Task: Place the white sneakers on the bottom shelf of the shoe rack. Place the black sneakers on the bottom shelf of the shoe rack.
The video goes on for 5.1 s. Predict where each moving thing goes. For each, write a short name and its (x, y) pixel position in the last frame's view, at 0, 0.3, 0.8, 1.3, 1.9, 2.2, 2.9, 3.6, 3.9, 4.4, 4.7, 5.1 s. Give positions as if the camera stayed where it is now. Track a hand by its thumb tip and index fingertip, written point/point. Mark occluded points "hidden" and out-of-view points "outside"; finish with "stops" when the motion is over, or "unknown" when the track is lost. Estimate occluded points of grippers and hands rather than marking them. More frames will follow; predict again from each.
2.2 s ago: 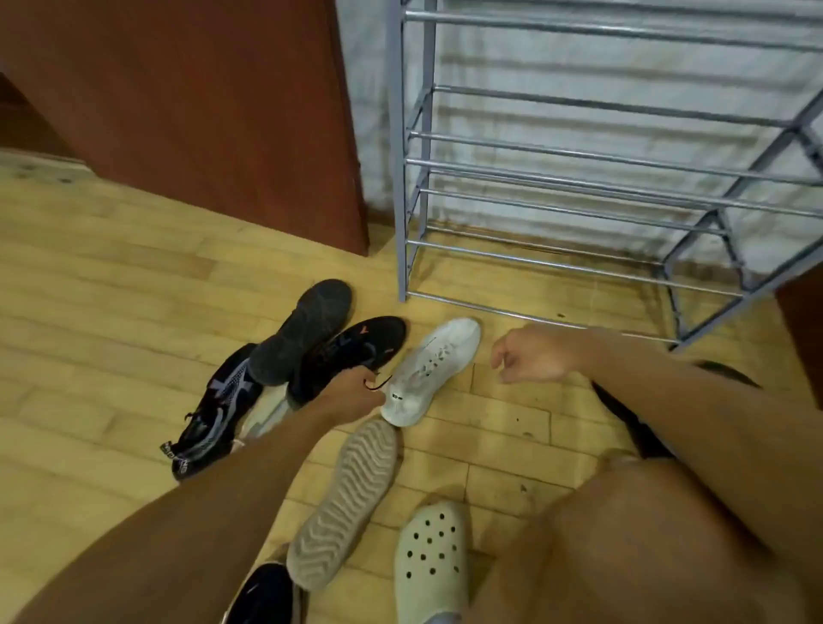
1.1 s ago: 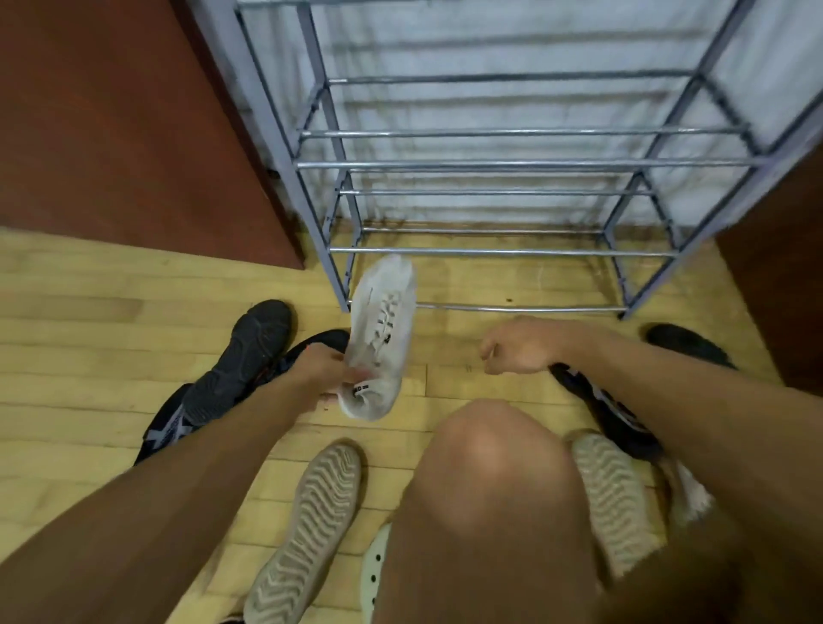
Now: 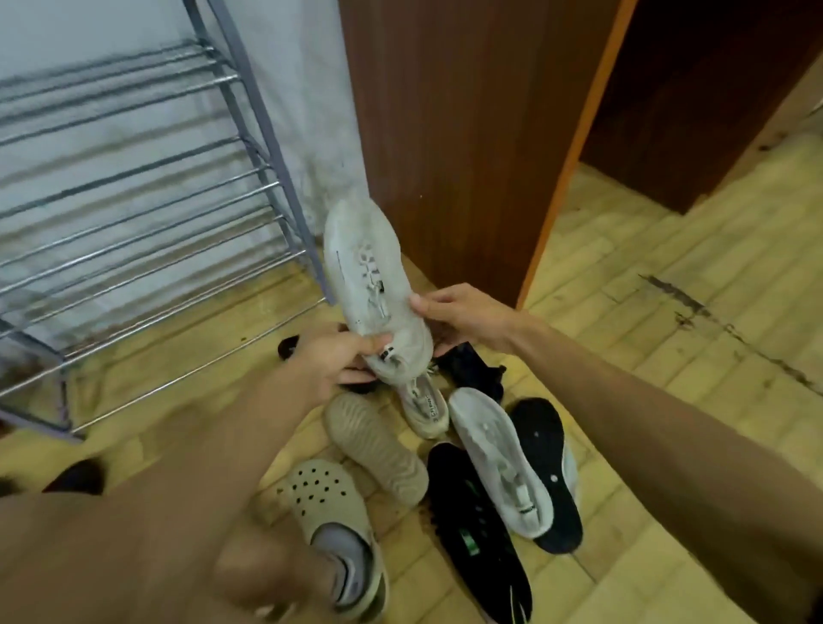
white sneaker: (373, 286) (401, 386) (395, 416) (354, 386) (253, 327) (254, 304) stops
white sneaker: (499, 457) (499, 457) (497, 454) (409, 377) (304, 308) (290, 287) stops
black sneaker with gray stripes: (292, 347) (292, 347) (292, 347) (292, 347) (292, 347) (292, 347) (292, 347) (267, 334) (143, 280) outside outside outside
left hand: (394, 342)/(383, 333) (403, 439)/(398, 430) (397, 458)/(388, 453) (361, 422)/(350, 419) (260, 340)/(253, 347) (262, 315)/(247, 324) (262, 333)/(266, 336) (261, 364)/(266, 363) (242, 310)/(225, 313) outside outside outside
right hand: (406, 300)/(401, 319) (495, 387)/(506, 386) (516, 509)/(530, 481) (425, 421)/(432, 407) (317, 326)/(326, 317) (301, 300)/(306, 291) (328, 347)/(346, 337) (330, 356)/(343, 344) (263, 306)/(262, 298) outside outside outside

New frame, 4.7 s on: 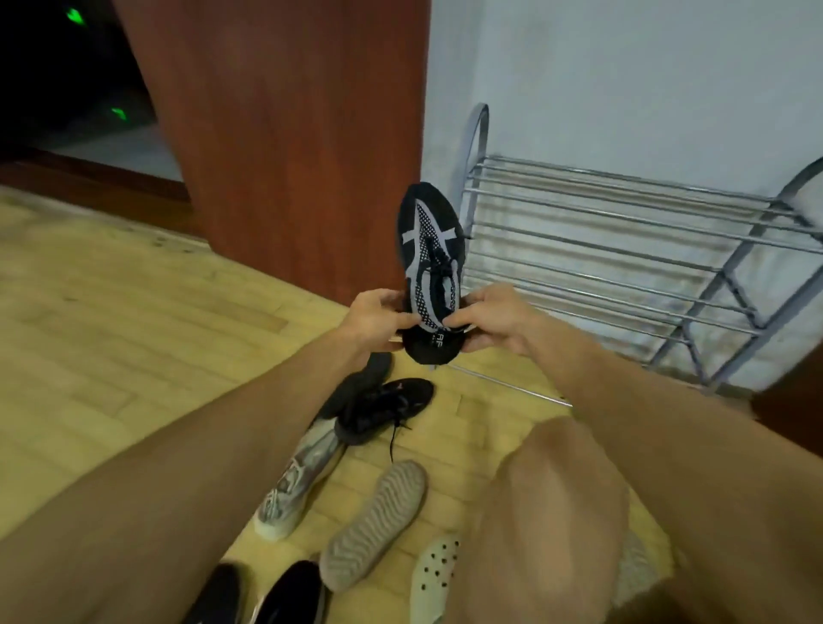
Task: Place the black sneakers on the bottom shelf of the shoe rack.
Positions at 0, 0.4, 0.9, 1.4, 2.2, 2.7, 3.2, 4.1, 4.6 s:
black sneaker with gray stripes: (432, 273) (374, 375) (367, 437) (370, 436) (355, 427) (459, 410) (513, 376) (506, 351) (504, 357)
black sneaker with gray stripes: hidden (276, 427) (276, 427) (281, 428) (269, 455) (405, 399) (477, 363) (474, 339) (472, 348)
left hand: (422, 319)/(414, 300) (334, 427)/(338, 427) (281, 485)/(276, 481) (261, 461)/(253, 479) (260, 498)/(251, 494) (388, 432)/(373, 428) (466, 386)/(455, 390) (470, 356)/(460, 362) (467, 362)/(455, 360)
right hand: (443, 327)/(443, 311) (385, 415)/(384, 405) (381, 475)/(384, 463) (383, 472)/(381, 464) (361, 463)/(366, 455) (455, 433)/(461, 425) (508, 399)/(516, 400) (510, 371)/(511, 371) (502, 372)/(502, 371)

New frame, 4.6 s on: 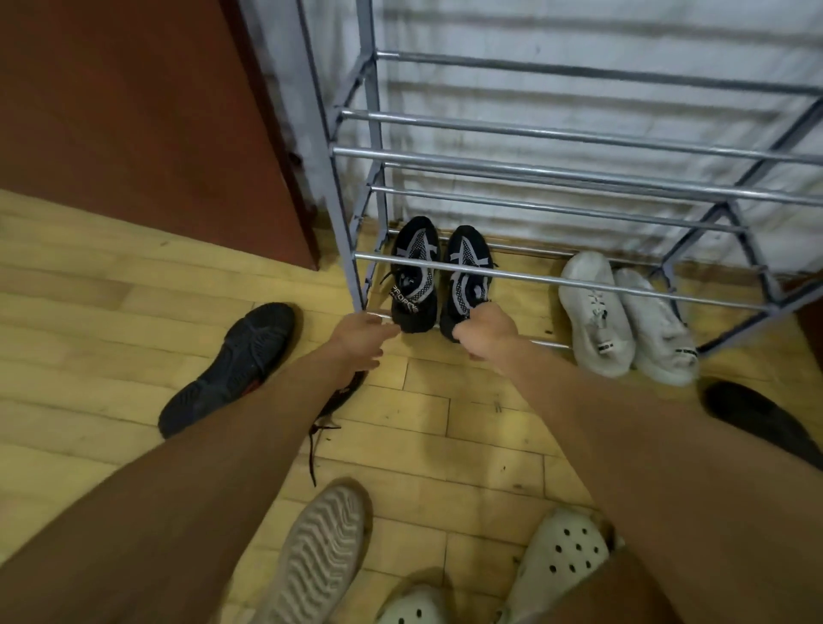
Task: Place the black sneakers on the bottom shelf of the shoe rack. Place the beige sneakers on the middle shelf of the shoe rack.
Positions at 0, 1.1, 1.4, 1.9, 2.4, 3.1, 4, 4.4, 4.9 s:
beige sneaker: (315, 556) (326, 543) (331, 559) (349, 436) (329, 335) (622, 107) (627, 512) (601, 522) (571, 484)
left hand: (401, 327)/(385, 320) outside outside outside/(253, 583) outside/(135, 495) unknown
right hand: (460, 332)/(461, 325) (275, 575)/(272, 559) (292, 580)/(285, 563) (244, 563)/(285, 551) (222, 523)/(240, 484) unknown

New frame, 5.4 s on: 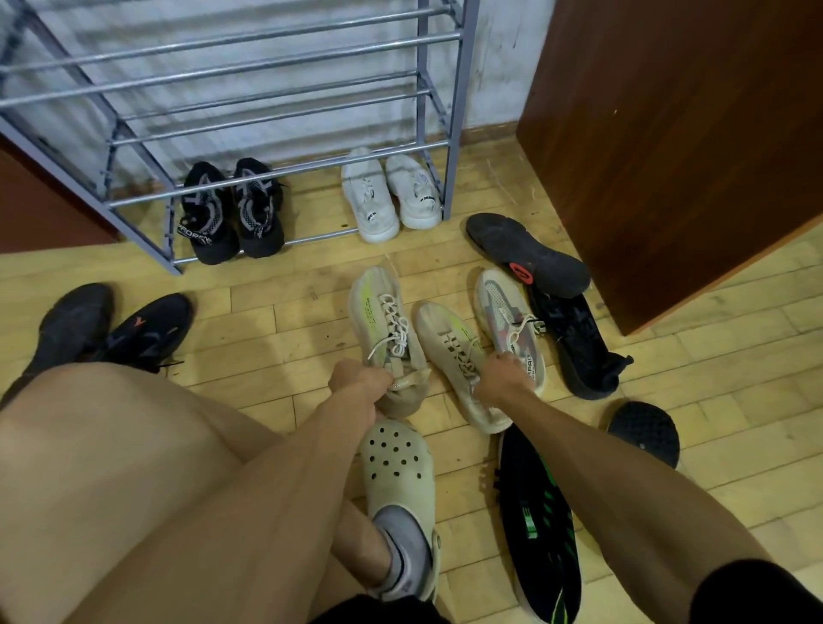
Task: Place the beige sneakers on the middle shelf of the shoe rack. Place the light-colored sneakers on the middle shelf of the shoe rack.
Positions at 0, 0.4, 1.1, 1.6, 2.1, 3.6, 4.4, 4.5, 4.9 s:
beige sneaker: (387, 340) (379, 337) (385, 241) (338, 131) (349, 105) stops
beige sneaker: (460, 364) (458, 366) (453, 241) (407, 123) (397, 92) (400, 101) stops
left hand: (394, 379)/(380, 376) (388, 377)/(379, 374) (398, 293)/(386, 289) (341, 160)/(325, 166) (341, 118)/(340, 124) (377, 224)/(368, 232) (387, 237)/(382, 240) (395, 238)/(393, 241) (461, 294)/(460, 293)
right hand: (471, 386)/(499, 358) (490, 404)/(494, 366) (474, 291)/(487, 262) (425, 157)/(434, 136) (407, 110)/(412, 105) (424, 220)/(429, 222) (434, 225)/(438, 226) (455, 236)/(461, 239) (527, 298)/(532, 303)

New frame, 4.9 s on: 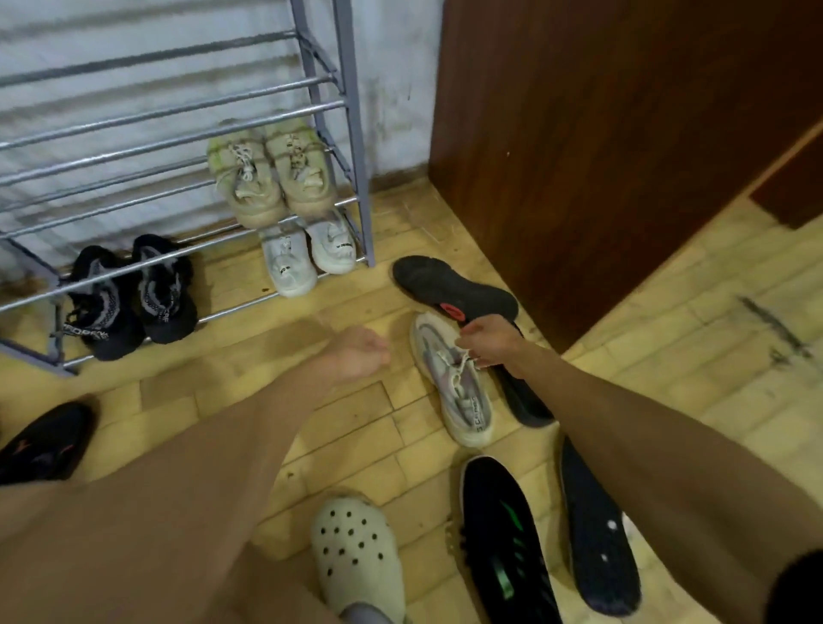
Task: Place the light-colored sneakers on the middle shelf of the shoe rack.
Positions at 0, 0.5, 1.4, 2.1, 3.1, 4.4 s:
cream sneaker with gray and pink panels: (451, 378) (449, 373) (187, 146) outside outside (85, 278)
left hand: (389, 355)/(389, 352) (420, 409)/(419, 404) (246, 312)/(211, 277) outside outside outside
right hand: (458, 343)/(465, 345) (458, 416)/(484, 405) (264, 303)/(251, 254) outside outside/(47, 592) (92, 322)/(118, 303)

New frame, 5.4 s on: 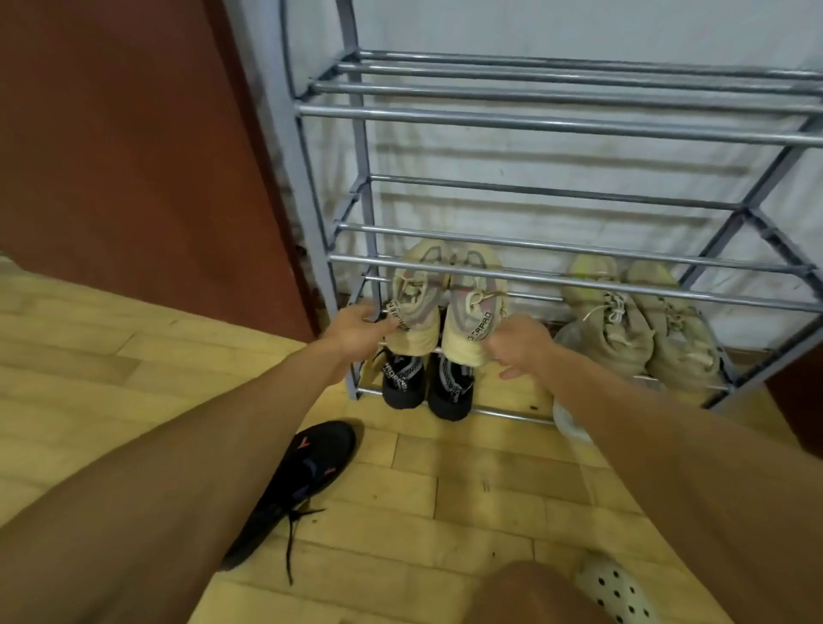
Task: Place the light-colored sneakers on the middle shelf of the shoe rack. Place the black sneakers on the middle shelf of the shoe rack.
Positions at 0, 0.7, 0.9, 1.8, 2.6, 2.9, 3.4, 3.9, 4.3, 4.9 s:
black sneaker with orange marks: (293, 486) (293, 486) (275, 486) (301, 487) (587, 250) outside outside outside outside outside
left hand: (399, 316)/(374, 308) (207, 557)/(220, 543) (220, 568)/(222, 549) (241, 555)/(239, 549) (485, 526)/(513, 432) outside outside outside outside outside
right hand: (483, 347)/(485, 351) (283, 520)/(289, 520) (305, 537)/(309, 534) (308, 514)/(314, 505) (685, 433)/(691, 329) outside outside outside outside outside

